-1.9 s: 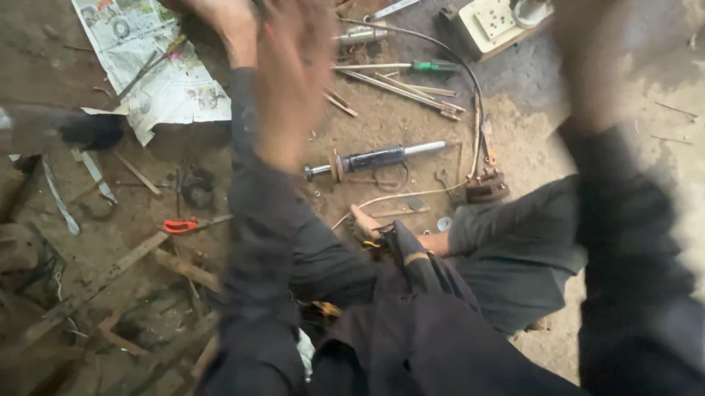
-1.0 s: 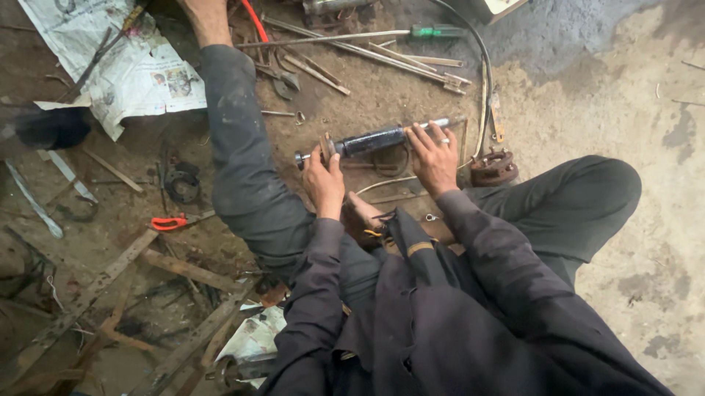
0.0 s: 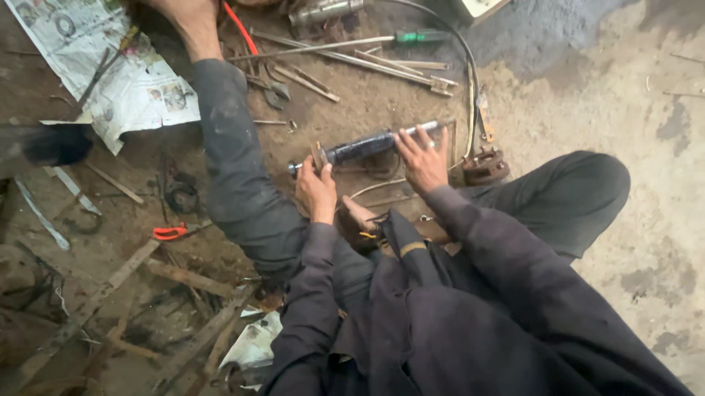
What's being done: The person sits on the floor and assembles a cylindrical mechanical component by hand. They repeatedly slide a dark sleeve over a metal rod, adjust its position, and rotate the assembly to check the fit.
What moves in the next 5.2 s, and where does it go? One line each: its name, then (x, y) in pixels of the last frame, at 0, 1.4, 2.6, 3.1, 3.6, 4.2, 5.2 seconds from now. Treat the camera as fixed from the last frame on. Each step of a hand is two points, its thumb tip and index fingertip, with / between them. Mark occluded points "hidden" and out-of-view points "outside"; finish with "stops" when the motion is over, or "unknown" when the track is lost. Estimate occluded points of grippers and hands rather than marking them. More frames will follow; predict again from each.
metal shaft with dark sleeve and pulley: (366, 146) (360, 139) (361, 141) (361, 142) (362, 141) (363, 142) (368, 120)
left hand: (329, 164)/(311, 155) (310, 161)/(294, 155) (314, 162)/(300, 158) (317, 166)/(302, 161) (317, 166)/(303, 161) (308, 148)/(295, 157) (318, 96)/(300, 106)
right hand: (409, 154)/(395, 131) (396, 154)/(390, 132) (393, 150)/(387, 128) (393, 150)/(386, 129) (392, 153)/(384, 130) (397, 149)/(393, 129) (411, 151)/(410, 124)

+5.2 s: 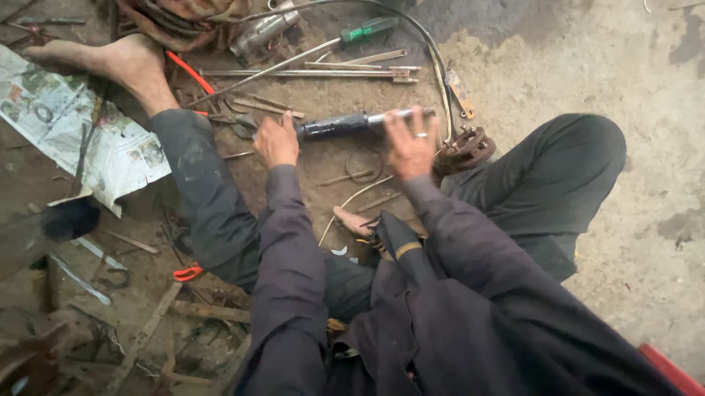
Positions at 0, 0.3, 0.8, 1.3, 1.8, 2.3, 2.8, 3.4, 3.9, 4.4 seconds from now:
metal shaft with dark sleeve and pulley: (342, 125) (340, 124) (344, 126) (342, 131) (350, 139) stops
left hand: (289, 111)/(276, 125) (288, 106)/(276, 119) (290, 114)/(277, 128) (294, 132)/(284, 141) (303, 159)/(293, 161) (305, 162)/(290, 162) (301, 157)/(289, 161) (301, 156)/(289, 159) (302, 157)/(291, 161) (280, 160)/(269, 161)
right hand: (396, 142)/(388, 116) (400, 141)/(390, 114) (405, 130)/(401, 107) (394, 135)/(386, 114) (401, 137)/(392, 118) (401, 145)/(387, 119) (386, 146)/(375, 126) (386, 159)/(378, 125) (383, 156)/(373, 123) (387, 165)/(380, 129)

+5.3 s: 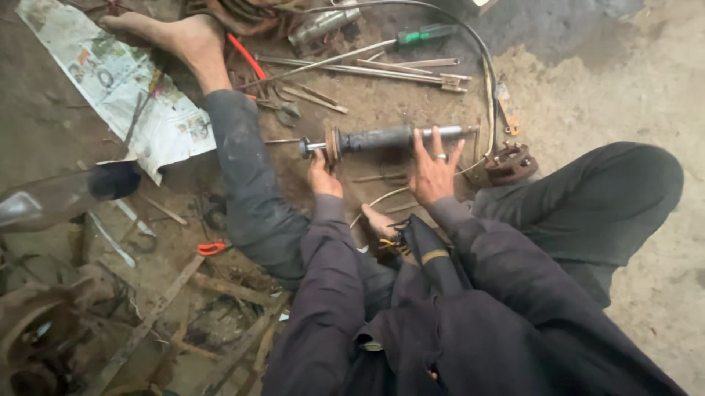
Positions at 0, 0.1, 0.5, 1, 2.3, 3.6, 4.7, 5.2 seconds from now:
left hand: (314, 141)/(320, 135) (312, 141)/(319, 139) (311, 129)/(321, 129) (314, 128)/(320, 130) (313, 125)/(320, 134) (304, 117)/(312, 138) (310, 115)/(322, 132) (324, 105)/(325, 124)
right hand: (416, 164)/(417, 126) (417, 168)/(418, 128) (413, 170)/(415, 130) (411, 166)/(416, 124) (442, 147)/(460, 118) (428, 144)/(431, 141) (415, 123)/(425, 127) (416, 118)/(428, 119)

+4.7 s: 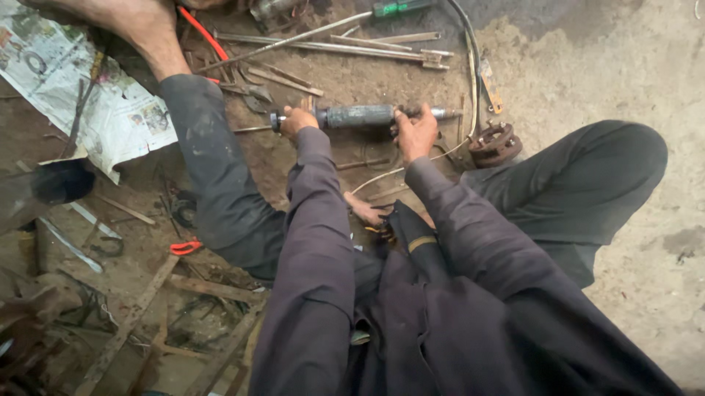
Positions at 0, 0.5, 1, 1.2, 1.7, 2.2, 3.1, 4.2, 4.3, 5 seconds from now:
small piece of brown sandpaper: (405, 113) (408, 117) (410, 127) (425, 131) (399, 119) (401, 118) (405, 113) (408, 120) (407, 123) (403, 115)
left hand: (282, 98)/(296, 116) (296, 87)/(298, 107) (279, 99)/(295, 116) (283, 94)/(298, 112) (282, 99)/(295, 117) (289, 87)/(297, 101) (276, 111)/(285, 111) (278, 103)/(289, 106) (283, 105)/(299, 107) (277, 108)/(289, 114)
right hand: (395, 103)/(406, 107) (396, 99)/(408, 99) (409, 111)/(425, 111) (414, 126)/(423, 127) (395, 112)/(405, 109) (393, 111)/(401, 109) (394, 113)/(403, 114) (394, 120)/(407, 121) (395, 124)/(409, 126) (396, 118)/(404, 115)

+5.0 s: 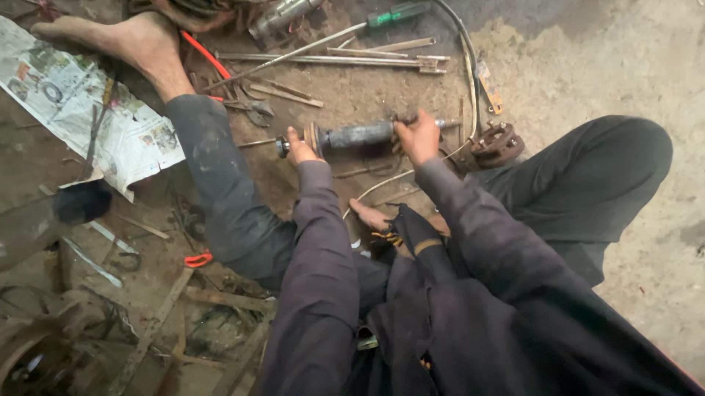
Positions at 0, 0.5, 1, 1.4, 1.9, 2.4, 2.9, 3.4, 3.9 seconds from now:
small piece of brown sandpaper: (404, 120) (406, 127) (445, 125) (426, 125) (432, 120) (405, 128) (401, 128) hidden hidden
right hand: (397, 123)/(405, 120) (394, 124)/(407, 122) (431, 118)/(440, 118) (428, 109)/(442, 108) (425, 123)/(443, 109) (407, 152)/(417, 114) (408, 155)/(406, 120) (432, 157)/(438, 115) (418, 159)/(412, 119)

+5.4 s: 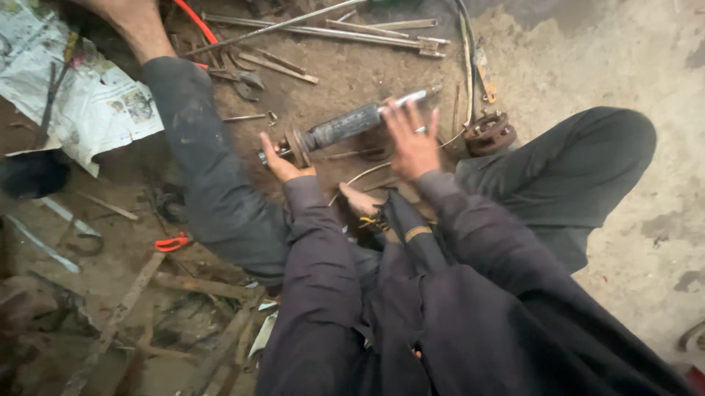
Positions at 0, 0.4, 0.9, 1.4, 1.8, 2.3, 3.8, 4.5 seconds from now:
left hand: (262, 138)/(277, 147) (264, 137)/(274, 142) (259, 136)/(268, 146) (259, 133)/(271, 142) (258, 131)/(268, 140) (257, 132)/(268, 142) (247, 127)/(266, 133) (256, 119)/(265, 121)
right hand: (399, 148)/(396, 102) (394, 142)/(392, 107) (383, 147)/(381, 104) (381, 154)/(381, 107) (386, 157)/(382, 113) (377, 146)/(373, 98) (386, 150)/(398, 97) (374, 147)/(385, 97)

